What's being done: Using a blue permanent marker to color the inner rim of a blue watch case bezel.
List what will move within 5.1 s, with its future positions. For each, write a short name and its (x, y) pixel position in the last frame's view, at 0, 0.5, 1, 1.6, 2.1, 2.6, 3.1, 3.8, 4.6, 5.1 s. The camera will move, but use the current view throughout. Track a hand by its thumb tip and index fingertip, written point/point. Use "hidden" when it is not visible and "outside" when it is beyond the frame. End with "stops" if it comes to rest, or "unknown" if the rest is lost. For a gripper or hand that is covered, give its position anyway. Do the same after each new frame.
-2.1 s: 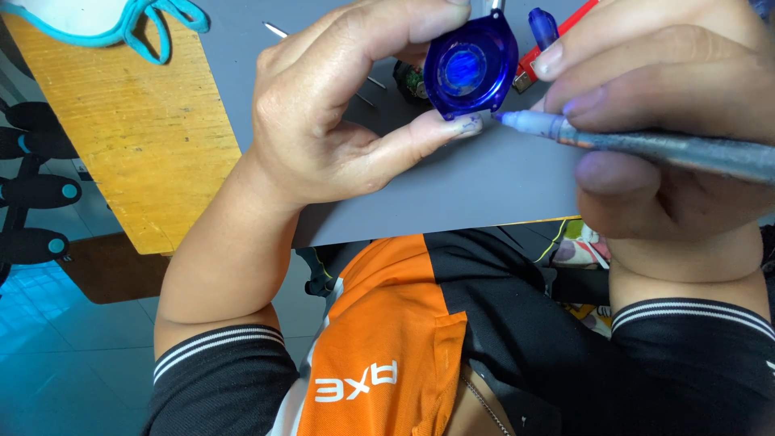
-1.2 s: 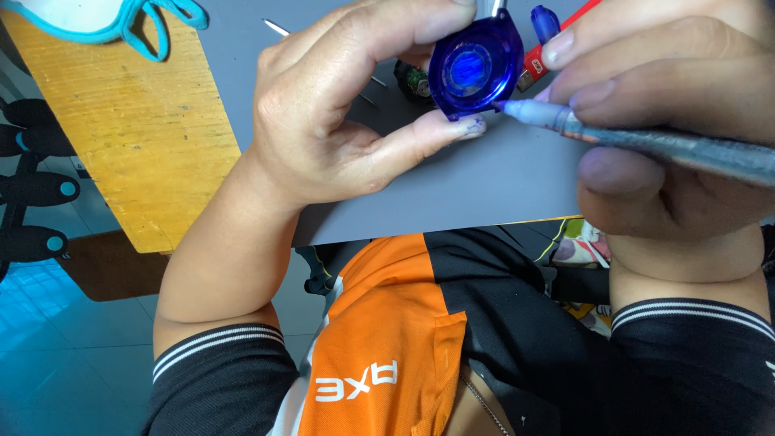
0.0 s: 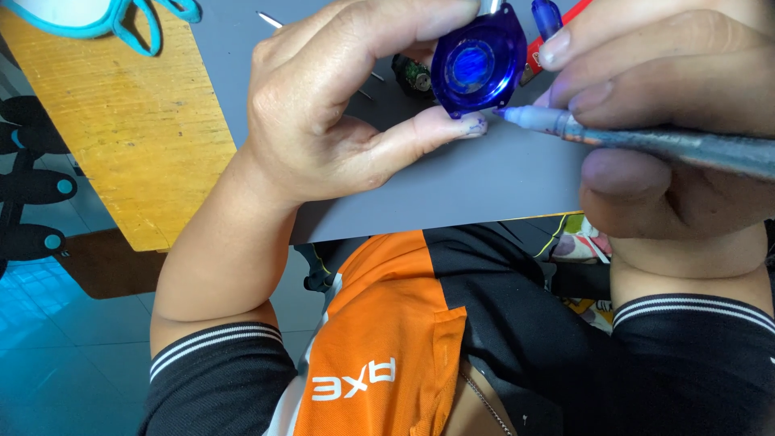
blue watch case: (477, 62) (474, 63) (482, 71) (483, 77) (484, 80) (483, 77) (482, 78) (483, 78) (483, 74) (473, 57)
blue permanent marker: (672, 144) (668, 143) (644, 144) (637, 149) (618, 165) (629, 151) (619, 167) (629, 156) (630, 148) (684, 124)
left hand: (483, 119)/(453, 16) (484, 122)/(449, 18) (483, 131)/(461, 20) (487, 136)/(470, 29) (485, 139)/(471, 34) (486, 135)/(474, 32) (482, 130)/(470, 34) (480, 130)/(471, 36) (483, 130)/(475, 25) (475, 119)/outside
right hand: (622, 143)/(595, 88) (603, 162)/(580, 100) (550, 151)/(572, 86) (534, 170)/(544, 87) (524, 175)/(527, 99) (561, 158)/(539, 123) (574, 163)/(554, 136) (620, 166)/(589, 150) (652, 176)/(622, 168) (560, 132)/(593, 14)

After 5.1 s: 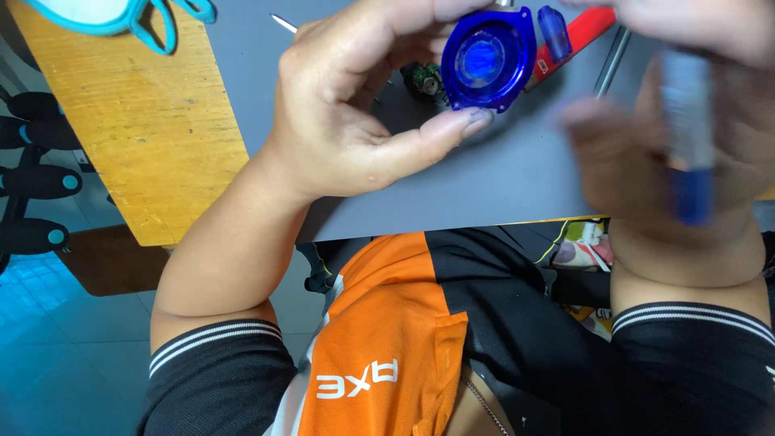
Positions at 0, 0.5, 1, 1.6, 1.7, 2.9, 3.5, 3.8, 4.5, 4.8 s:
blue watch case: (488, 59) (497, 66) (488, 95) (465, 72) (464, 63) stops
blue permanent marker: (688, 127) (641, 106) (632, 109) (679, 71) (646, 128) (611, 176) (620, 173) (617, 173) (610, 179) (610, 181)
left hand: (487, 119)/outside (480, 147)/outside (412, 74)/(484, 17) (406, 60)/(492, 5) (404, 55)/(488, 4) (425, 60)/(498, 10) (421, 60)/(495, 13) stops
right hand: (568, 134)/(603, 22) (518, 137)/(623, 20) (513, 145)/(619, 61) (680, 99)/(626, 21) (651, 172)/(625, 85) (534, 193)/(532, 128) (537, 188)/(543, 120) (536, 192)/(534, 131) (534, 193)/(529, 133) (538, 196)/(533, 141)

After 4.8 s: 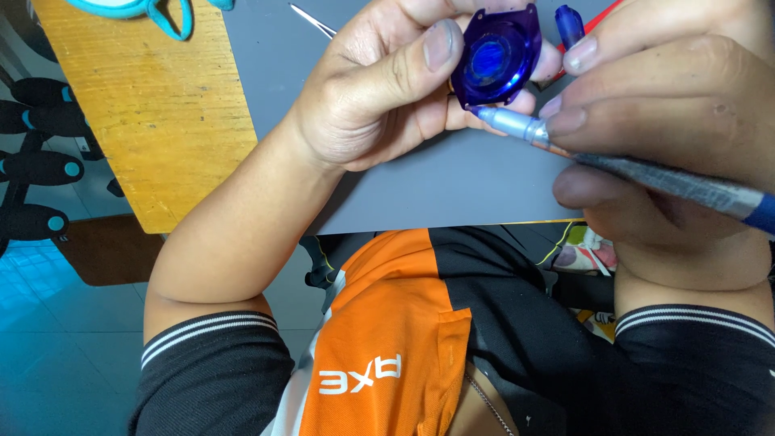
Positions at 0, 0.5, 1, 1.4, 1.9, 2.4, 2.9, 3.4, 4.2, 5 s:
blue permanent marker: (639, 172) (650, 162) (645, 164) (641, 166) (650, 159) (645, 166) (655, 158) (648, 168) stops
left hand: (445, 48)/(520, 9) (447, 46)/(517, 8) (449, 48)/(519, 9) (447, 47)/(524, 20) (445, 47)/(521, 19) (449, 45)/(521, 30) (443, 45)/(514, 26) stops
right hand: (564, 186)/(560, 131) (573, 175)/(567, 120) (576, 168)/(572, 111) (579, 174)/(572, 117) (588, 183)/(584, 116) (581, 174)/(573, 115) (594, 180)/(586, 105) (590, 180)/(578, 114) (583, 186)/(580, 119) (603, 170)/(591, 99)

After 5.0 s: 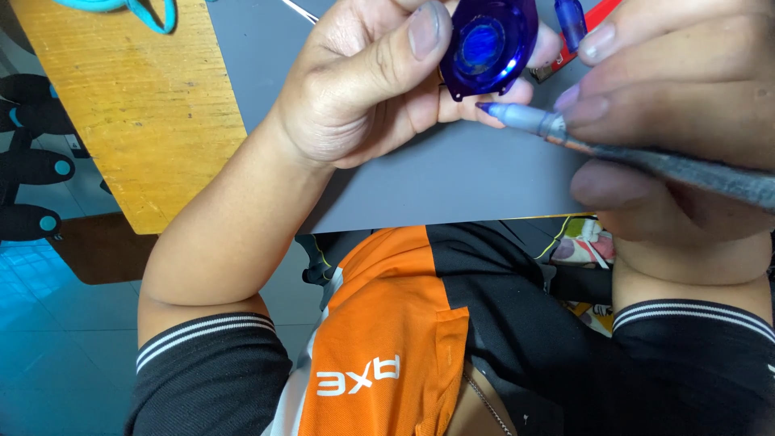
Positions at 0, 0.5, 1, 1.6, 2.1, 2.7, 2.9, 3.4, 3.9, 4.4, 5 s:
blue watch case: (488, 42) (488, 44) (487, 44) (487, 45) (489, 46) (493, 56) (503, 52) (506, 68) (505, 74) (508, 68) (515, 77)
blue permanent marker: (654, 163) (660, 156) (669, 149) (658, 153) (669, 155) (744, 127) outside outside outside (699, 167) (721, 161)
left hand: (431, 35)/(509, 15) (434, 33)/(502, 14) (432, 37)/(503, 20) (433, 34)/(503, 14) (434, 41)/(508, 18) (441, 52)/outside (456, 45)/outside (454, 59)/(547, 14) (460, 63)/(544, 15) (464, 61)/(548, 10) (472, 72)/(559, 20)
right hand: (604, 168)/(592, 93) (617, 161)/(601, 90) (613, 173)/(604, 101) (614, 174)/(595, 102) (608, 182)/(589, 115) (692, 143)/(710, 56) (705, 164)/(702, 71) (697, 177)/(702, 81) (653, 161)/(660, 70) (596, 161)/(601, 83) (633, 183)/(600, 111)

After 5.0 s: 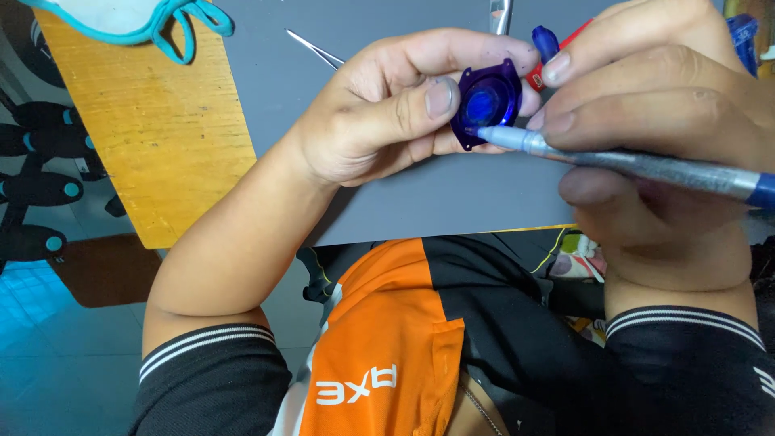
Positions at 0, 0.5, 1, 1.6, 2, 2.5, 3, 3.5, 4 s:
blue permanent marker: (642, 166) (660, 147) (645, 136) (653, 146) (658, 145) (649, 145) hidden hidden hidden
left hand: (448, 99)/(523, 57) (462, 113)/(525, 64) (460, 103)/(517, 56) (457, 104)/(519, 53) (452, 98)/(505, 49) (449, 97)/(503, 47) (450, 94)/(500, 49) (443, 100)/(508, 50) (442, 99)/(511, 51)
right hand: (576, 184)/(552, 129) (607, 146)/(578, 119) (587, 148)/(585, 90) (594, 159)/(573, 120) (618, 164)/(601, 102) (602, 153)/(588, 107) unknown

